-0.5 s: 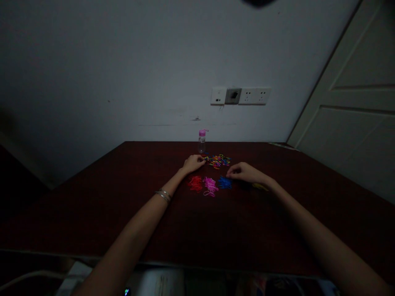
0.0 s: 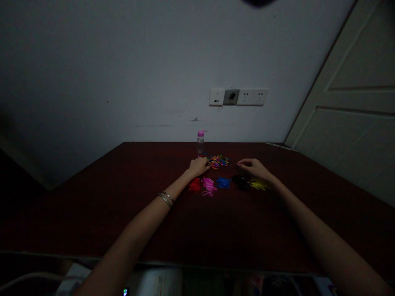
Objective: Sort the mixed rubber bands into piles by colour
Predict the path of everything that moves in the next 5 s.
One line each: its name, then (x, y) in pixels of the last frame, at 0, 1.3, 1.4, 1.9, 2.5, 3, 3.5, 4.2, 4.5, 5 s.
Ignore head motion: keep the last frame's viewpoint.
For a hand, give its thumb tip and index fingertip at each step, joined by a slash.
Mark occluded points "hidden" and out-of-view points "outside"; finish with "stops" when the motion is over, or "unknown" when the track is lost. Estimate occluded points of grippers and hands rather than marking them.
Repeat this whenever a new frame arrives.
yellow rubber band: hidden hidden hidden hidden hidden hidden hidden (216, 163) (240, 166) (251, 167)
left hand: (210, 167)/(207, 165) (207, 162)/(208, 164) (207, 163)/(208, 164) (212, 172)/(213, 174) (218, 169)/(215, 172) (191, 155)/(192, 160) stops
right hand: (239, 165)/(237, 166) (245, 165)/(243, 166) (246, 166)/(243, 166) (244, 166)/(242, 167) (245, 167)/(242, 167) (242, 166)/(239, 166) (215, 169)/(211, 169) (218, 166)/(214, 165) (244, 166)/(240, 165) (253, 167)/(250, 168)

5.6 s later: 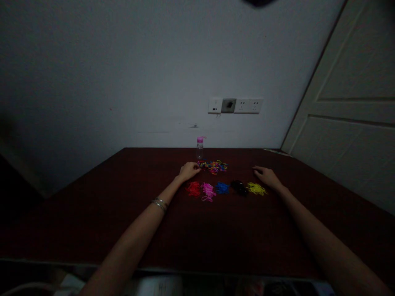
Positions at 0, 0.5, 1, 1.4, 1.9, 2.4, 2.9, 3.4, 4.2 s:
red rubber band: hidden hidden hidden hidden hidden (200, 162) (194, 172) (186, 177) hidden
left hand: (200, 169)/(199, 169) (202, 171)/(203, 170) (199, 168)/(200, 167) (201, 166)/(201, 163) (200, 166)/(199, 165) (200, 165)/(200, 164) (192, 171)/(193, 172) (184, 176)/(185, 176) (182, 159)/(183, 164)

